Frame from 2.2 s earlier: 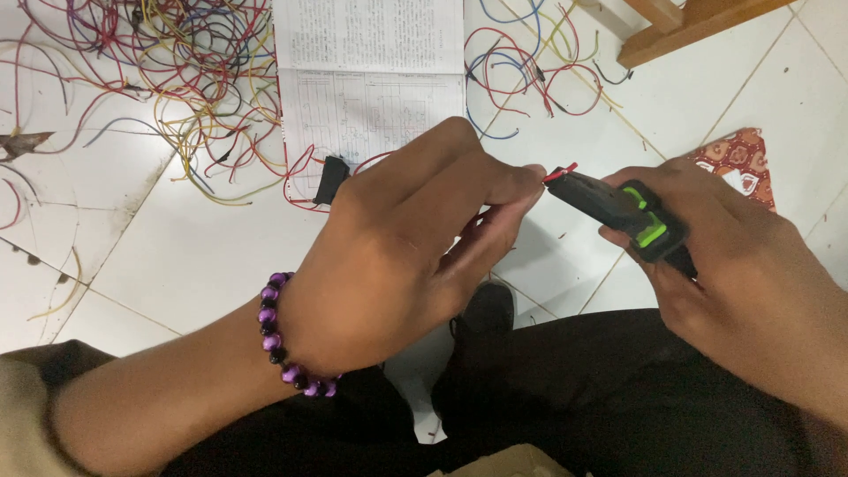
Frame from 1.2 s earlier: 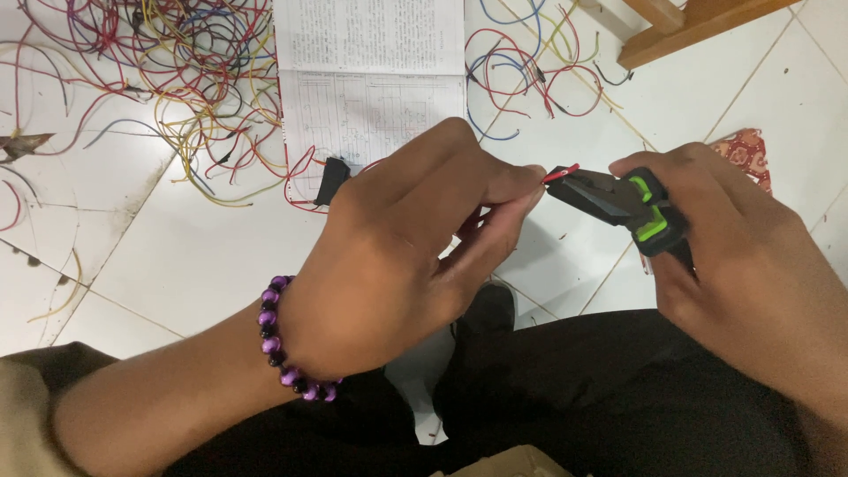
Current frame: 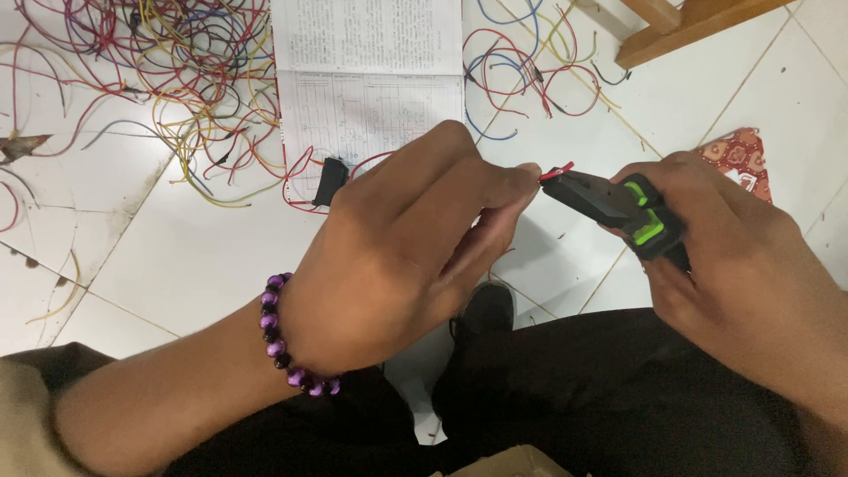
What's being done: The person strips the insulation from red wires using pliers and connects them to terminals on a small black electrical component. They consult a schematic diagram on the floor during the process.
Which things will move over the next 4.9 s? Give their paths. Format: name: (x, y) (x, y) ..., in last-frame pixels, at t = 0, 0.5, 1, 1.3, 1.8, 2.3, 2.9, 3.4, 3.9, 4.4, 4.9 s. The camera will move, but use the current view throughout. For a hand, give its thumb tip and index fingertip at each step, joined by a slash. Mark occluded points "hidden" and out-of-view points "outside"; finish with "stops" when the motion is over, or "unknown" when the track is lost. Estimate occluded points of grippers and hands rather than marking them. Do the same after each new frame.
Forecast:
black and green pliers: (633, 216) (631, 216) outside (690, 135) (637, 248) (624, 264) (619, 266) (621, 267) (688, 118) (634, 202) (609, 276)
red wire: (551, 174) (541, 181) (490, 218) (532, 221) (544, 222) (552, 237) (557, 242) (555, 245) (494, 188) (541, 255) (542, 290)
left hand: (521, 197)/(518, 186) (514, 201)/(501, 198) (454, 257)/(372, 325) (505, 228)/(472, 270) (522, 230)/(478, 263) (528, 251)/(507, 266) (529, 260)/(525, 260) (529, 251)/(481, 284) (471, 190)/(418, 256) (517, 252)/(441, 290) (522, 285)/(450, 314)
right hand: (668, 259)/(628, 185) (623, 231)/(645, 193) (803, 48)/(815, 71) (646, 155)/(682, 175) (619, 274)/(600, 214) (638, 286)/(601, 231) (641, 285)/(596, 229) (660, 291)/(624, 227) (662, 137)/(703, 120) (614, 227)/(601, 204) (661, 295)/(583, 242)

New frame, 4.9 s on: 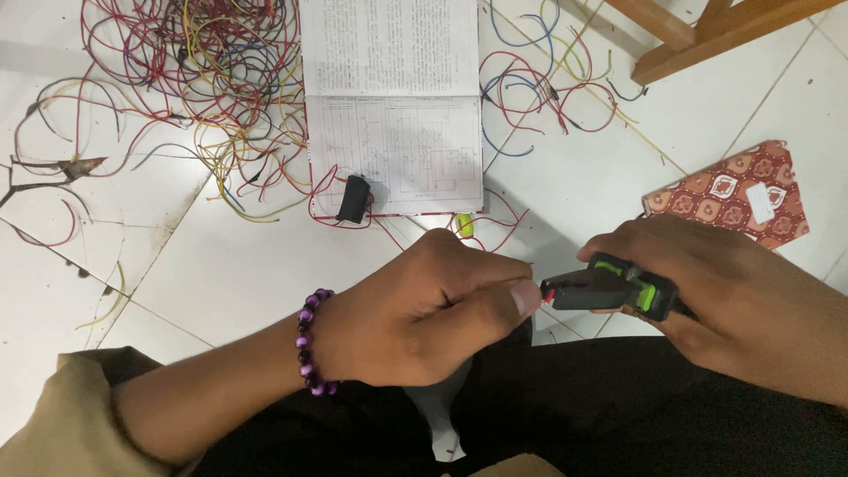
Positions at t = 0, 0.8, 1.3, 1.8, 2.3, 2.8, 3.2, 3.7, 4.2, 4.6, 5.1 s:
black and green pliers: (623, 288) (732, 147) (598, 215) (574, 231) (564, 249) stops
red wire: (547, 295) (495, 244) (521, 244) (543, 229) (507, 179) (518, 220) (511, 234) (546, 216) (573, 175) (552, 163) (589, 164)
black relay with terminals and attached leads: (354, 197) (354, 197) (354, 197) (354, 197) (354, 197) (357, 190) (358, 189) (447, 154) (481, 154) (480, 169) (482, 187)
left hand: (528, 291)/(461, 318) (476, 243)/(414, 289) (504, 243)/(520, 270) (538, 237)/(541, 239) (485, 156)/(486, 171) (379, 206)/(342, 182) (365, 205)/(344, 190) (434, 169)/(430, 152) (478, 196)/(448, 162) (484, 206)/(446, 176) (491, 221)/(451, 190)
right hand: (676, 307)/(595, 255) (700, 156)/(721, 146) (584, 221)/(598, 230) (575, 229)/(588, 218) (504, 174)/(498, 178) (520, 183)/(513, 186) (498, 209)/(495, 213) (529, 184)/(525, 175) (578, 182)/(573, 171) (568, 151)/(568, 164) (537, 186)/(549, 165)

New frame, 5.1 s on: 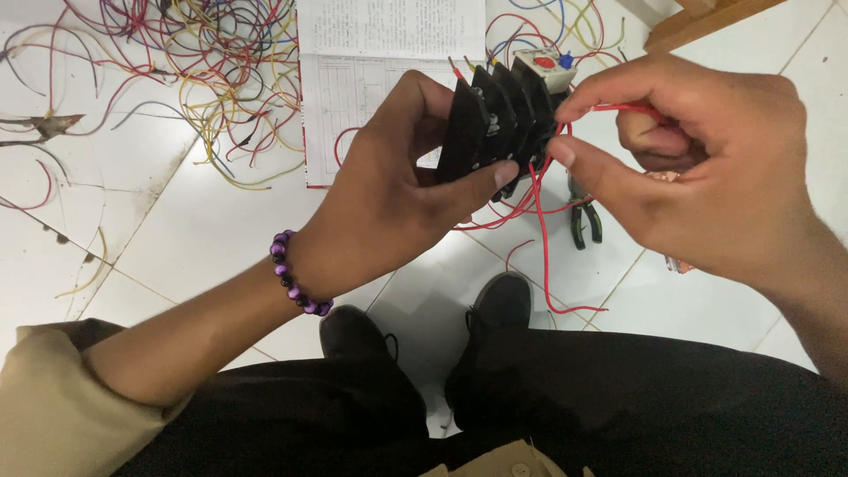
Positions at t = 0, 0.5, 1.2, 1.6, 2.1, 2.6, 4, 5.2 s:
red wire: (620, 109) (569, 179) (602, 158) (582, 143) (581, 129) (605, 103) (599, 105) (585, 191)
black relay with terminals and attached leads: (504, 126) (493, 126) (491, 126) (487, 133) (487, 137) (481, 136) (477, 119) (460, 103)
left hand: (509, 171)/(466, 135) (506, 161)/(458, 139) (505, 173)/(458, 138) (506, 169)/(457, 146) (502, 175)/(456, 151) (492, 170)/(448, 147) (491, 165)/(440, 134) (475, 144)/(413, 124)
right hand: (558, 136)/(575, 110) (565, 141)/(552, 130) (564, 127)/(569, 136) (564, 145)/(551, 138) (552, 144)/(558, 139) (569, 116)/(569, 121) (549, 129)/(549, 121) (576, 104)/(556, 106)

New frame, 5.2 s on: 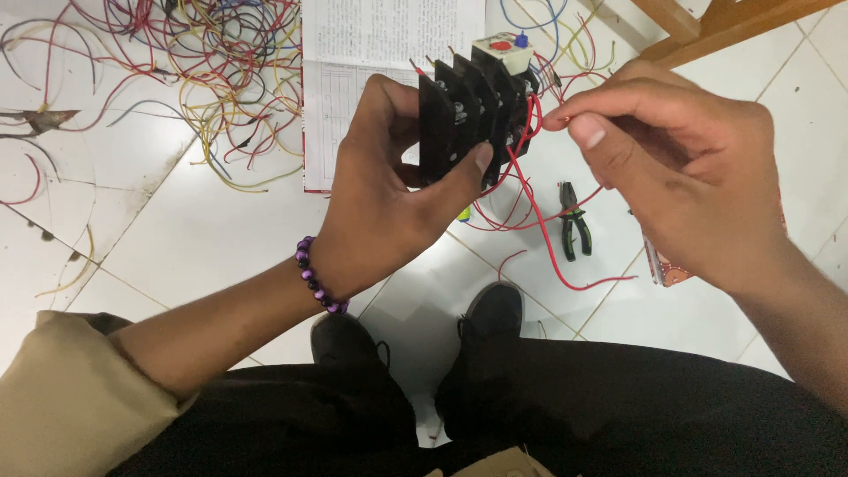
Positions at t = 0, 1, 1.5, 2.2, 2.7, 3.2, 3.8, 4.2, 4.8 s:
red wire: (586, 199) (555, 129) (607, 196) (593, 138) (583, 139) (574, 140) (571, 140) (568, 142) (560, 150)
black relay with terminals and attached leads: (474, 110) (477, 127) (486, 124) (504, 132) (507, 142) (506, 143) (507, 145) (506, 147) (502, 150)
left hand: (484, 150)/(425, 129) (490, 169)/(440, 134) (485, 161)/(438, 129) (500, 174)/(455, 138) (506, 177)/(459, 148) (507, 178)/(459, 150) (508, 181)/(461, 151) (509, 183)/(456, 152) (516, 199)/(462, 161)
right hand: (580, 117)/(560, 119) (626, 169)/(542, 138) (598, 123)/(604, 116) (614, 140)/(605, 123) (615, 131)/(606, 134) (601, 128)/(599, 140) (596, 132)/(601, 141) (590, 137)/(599, 144) (583, 144)/(593, 151)

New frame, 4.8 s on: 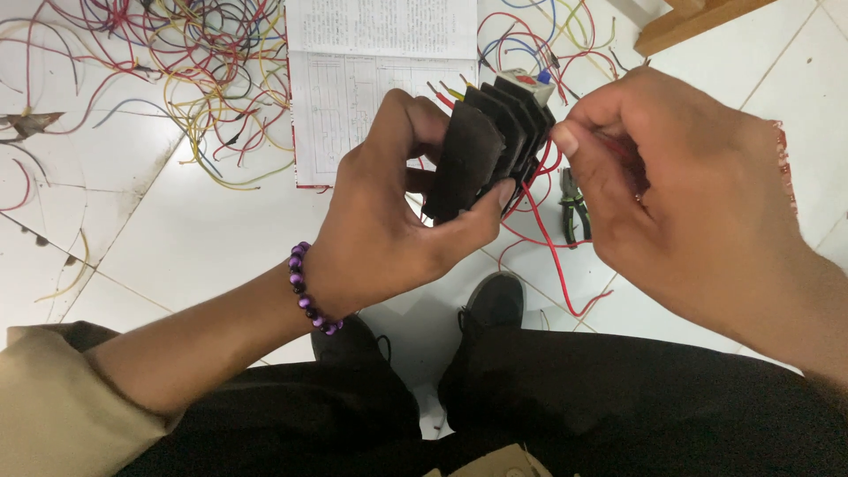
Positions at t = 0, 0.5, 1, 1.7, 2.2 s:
red wire: (551, 140) (544, 135) (528, 164) (503, 179) (503, 203)
black relay with terminals and attached leads: (488, 143) (485, 110) (483, 109) (470, 125) (439, 109)
left hand: (504, 195)/(445, 157) (487, 186)/(433, 129) (473, 174)/(416, 121) (496, 207)/(420, 118) (473, 182)/(391, 100)
right hand: (575, 133)/(586, 141) (556, 150)/(542, 128) (521, 183)/(554, 164) (507, 177)/(548, 165) (551, 101)/(544, 103)

